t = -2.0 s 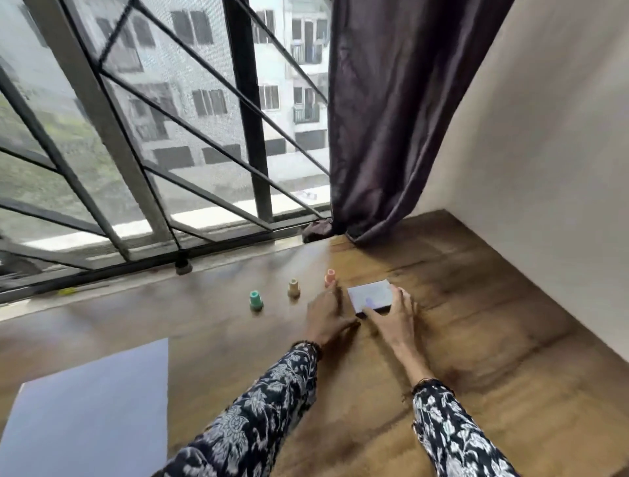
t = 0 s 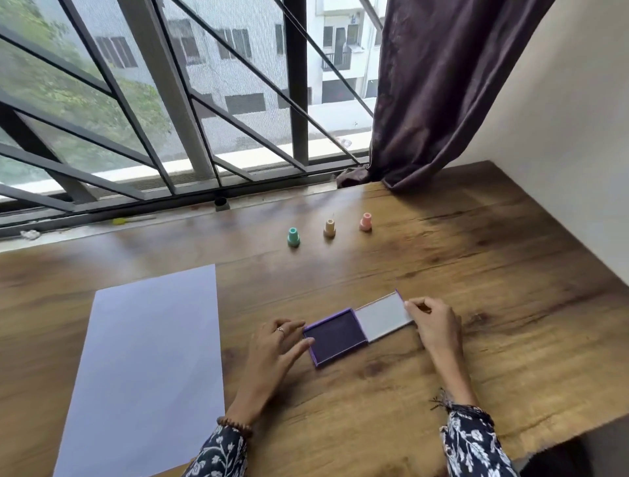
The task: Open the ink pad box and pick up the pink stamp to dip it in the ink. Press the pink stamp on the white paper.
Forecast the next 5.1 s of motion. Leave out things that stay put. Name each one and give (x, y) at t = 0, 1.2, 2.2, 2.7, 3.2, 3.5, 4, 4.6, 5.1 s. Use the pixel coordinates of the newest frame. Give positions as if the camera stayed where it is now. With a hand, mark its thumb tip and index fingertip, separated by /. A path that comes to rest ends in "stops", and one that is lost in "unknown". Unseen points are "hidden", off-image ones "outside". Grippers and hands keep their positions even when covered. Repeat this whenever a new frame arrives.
pink stamp: (366, 222) (352, 274) (348, 321) (331, 333) (222, 332) (95, 316) (89, 300) (91, 296) (235, 317)
pink stamp cap with yellow sticker: hidden (343, 278) (281, 310) stops
left hand: (313, 342)/(308, 322) (346, 274)/(346, 269) (326, 366)/(311, 309) (325, 366)/(311, 315) (126, 350)/(130, 329) (96, 374)/(92, 320) (95, 377)/(94, 321) (94, 379)/(93, 322) (115, 349)/(114, 317)
right hand: (408, 303)/(406, 308) (357, 273)/(355, 264) (345, 317)/(346, 314) (331, 327)/(333, 327) (225, 329)/(221, 332) (102, 314)/(107, 311) (96, 292)/(108, 290) (101, 294)/(109, 297) (247, 317)/(237, 312)

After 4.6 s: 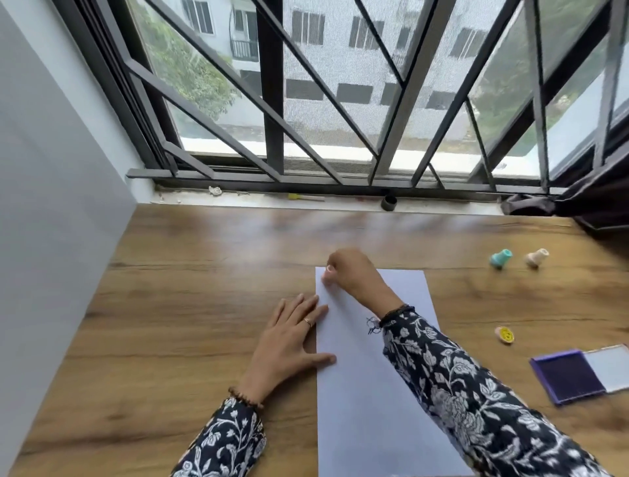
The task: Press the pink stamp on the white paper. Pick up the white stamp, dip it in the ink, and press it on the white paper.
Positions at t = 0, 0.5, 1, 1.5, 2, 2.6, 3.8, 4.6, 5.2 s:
pink stamp: (329, 273) (486, 332) (567, 348) (554, 331) (563, 310) (575, 258) stops
cream white stamp: (537, 258) (537, 258) (537, 258) (537, 258) (537, 258) (538, 258) (628, 334) (610, 362) (614, 366)
pink stamp cap with yellow sticker: (504, 334) (504, 334) (508, 335) (539, 328) (553, 309) hidden hidden hidden hidden
cream stamp cap with orange sticker: hidden hidden hidden hidden hidden hidden (593, 328) (508, 345) (505, 341)
left hand: (336, 356)/(326, 299) (367, 334)/(360, 301) (518, 343)/(521, 327) (551, 330)/(549, 322) (561, 314)/(554, 303) (546, 261)/(534, 253) outside (544, 368)/(534, 327) (566, 401)/(541, 348)
right hand: (329, 272)/(335, 277) (494, 335)/(487, 329) (578, 352)/(568, 343) (565, 341)/(569, 325) (572, 312)/(581, 302) (581, 256)/(585, 242) (627, 326)/(609, 337) (610, 359)/(610, 359) (619, 360)/(606, 355)

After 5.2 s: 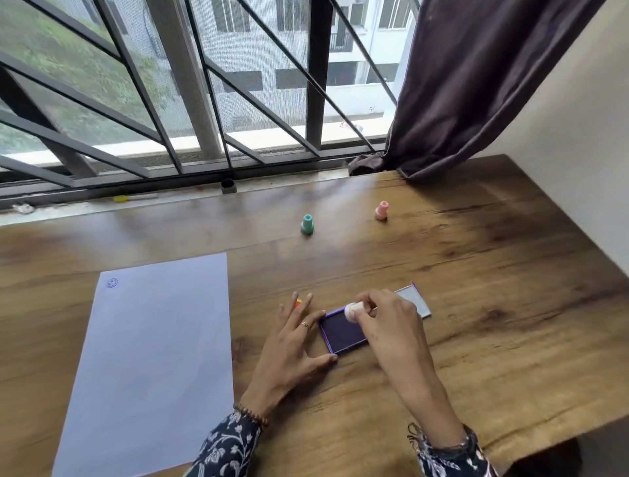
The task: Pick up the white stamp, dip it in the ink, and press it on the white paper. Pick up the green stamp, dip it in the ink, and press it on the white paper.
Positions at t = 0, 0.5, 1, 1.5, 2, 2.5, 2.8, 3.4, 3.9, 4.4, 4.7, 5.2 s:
cream white stamp: (355, 311) (345, 327) (187, 306) (124, 277) (126, 276) (216, 276) (313, 300) (331, 304) (320, 297) (319, 290) (323, 265) (347, 221)
cream stamp cap with orange sticker: (298, 303) (298, 303) (298, 303) (298, 303) (298, 303) (298, 303) (298, 303) (297, 306) (308, 298) (308, 290) (315, 265) hidden
left hand: (339, 353)/(326, 306) (337, 356)/(323, 304) (116, 340)/(110, 315) (98, 344)/(91, 301) (98, 344)/(92, 301) (129, 334)/(126, 302) (267, 324)/(274, 299) (298, 311)/(303, 293) (305, 299)/(313, 297) (305, 293)/(311, 292) (314, 266)/(318, 266) (313, 230)/(308, 216)
right hand: (352, 304)/(351, 302) (338, 324)/(345, 320) (180, 307)/(184, 301) (120, 277)/(130, 272) (124, 268)/(135, 268) (209, 277)/(211, 276) (315, 301)/(303, 299) (327, 304)/(323, 301) (322, 307)/(318, 291) (322, 292)/(319, 278) (327, 264)/(325, 256) (347, 216)/(347, 203)

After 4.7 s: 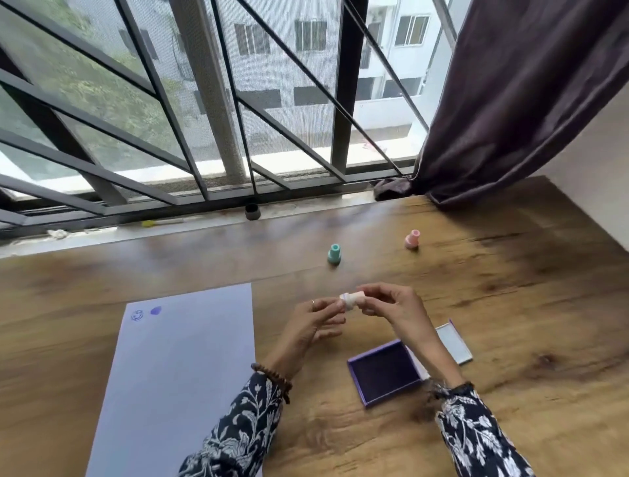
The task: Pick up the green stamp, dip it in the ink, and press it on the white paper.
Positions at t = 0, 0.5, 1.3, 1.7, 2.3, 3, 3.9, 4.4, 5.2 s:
cream white stamp: (353, 300) (376, 251) stops
green stamp: (334, 254) (336, 257) (376, 337) (385, 372) (383, 372) (270, 354) (162, 306) (171, 293) (361, 353)
green stamp cap with yellow sticker: hidden hidden (331, 348) (320, 364) hidden hidden (298, 361) (298, 361) (315, 361)
left hand: (344, 302)/(348, 302) (340, 260)/(335, 245) (334, 359)/(341, 333) (349, 383)/(334, 335) (369, 398)/(353, 346) (185, 371)/(176, 339) (106, 369)/(117, 330) (95, 375)/(112, 328) (319, 364)/(324, 342)
right hand: (358, 301)/(355, 291) (376, 247)/(376, 232) (387, 328)/(373, 334) (394, 365)/(388, 363) (379, 363)/(379, 352) (264, 352)/(265, 346) (168, 303)/(168, 297) (161, 298)/(171, 297) (364, 354)/(359, 351)

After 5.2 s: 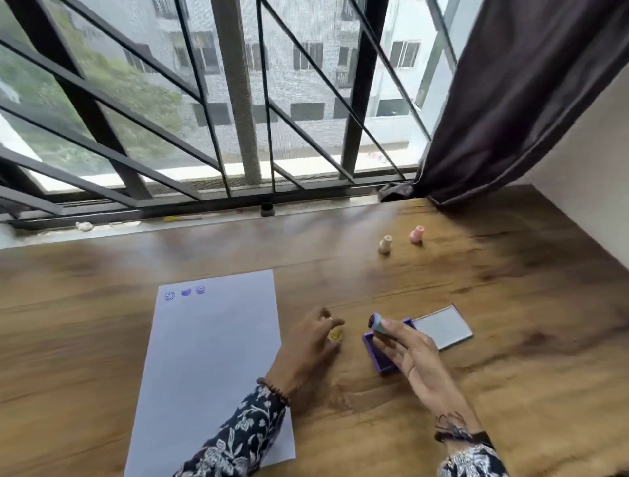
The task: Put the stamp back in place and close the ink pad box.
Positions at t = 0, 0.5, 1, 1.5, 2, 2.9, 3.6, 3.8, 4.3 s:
white ink pad lid: (443, 328) (443, 328) (443, 328) (443, 328) (443, 328) (443, 328) (443, 325) (423, 317) (395, 339)
green stamp: (378, 324) (366, 315) (361, 309) (349, 297) (335, 260) (355, 250) stops
green stamp cap with yellow sticker: (335, 334) (353, 317) (351, 310) (342, 300) (334, 265) hidden hidden hidden hidden
left hand: (339, 337)/(343, 319) (350, 320)/(353, 310) (352, 316)/(354, 303) (345, 308)/(340, 294) (340, 268)/(333, 258) (354, 282)/(346, 259) (388, 373)/(371, 321) (383, 373)/(365, 321) (372, 368)/(359, 322)
right hand: (381, 325)/(377, 321) (370, 323)/(375, 306) (364, 314)/(365, 296) (357, 285)/(351, 281) (348, 272)/(336, 252) (395, 270)/(389, 257) (463, 336)/(469, 314) (440, 342)/(430, 324) (391, 350)/(405, 328)

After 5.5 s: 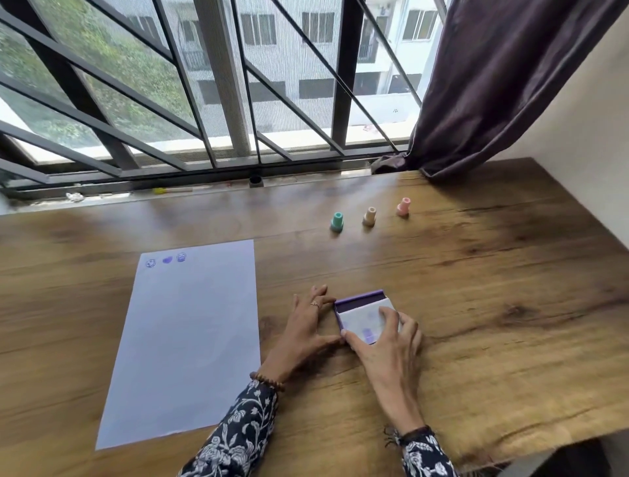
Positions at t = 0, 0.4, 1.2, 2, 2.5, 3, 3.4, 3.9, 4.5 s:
purple ink pad box: (364, 313) (364, 313) (364, 313) (364, 313) (365, 315) (416, 269) (438, 231) stops
white ink pad lid: (368, 321) (365, 320) (364, 315) (362, 313) (365, 312) (416, 266) (438, 229) stops
left hand: (346, 330)/(336, 292) (345, 335)/(336, 292) (346, 344)/(336, 292) (346, 337)/(336, 292) (345, 336)/(329, 306) (400, 298)/(390, 263) (436, 265)/(409, 226) (395, 285)/(391, 263) (144, 392)/(145, 362)
right hand: (344, 334)/(382, 310) (351, 329)/(381, 308) (347, 329)/(379, 300) (346, 327)/(376, 298) (391, 321)/(392, 308) (442, 276)/(442, 272) (461, 238)/(459, 236) (431, 252)/(445, 249) (229, 365)/(244, 327)

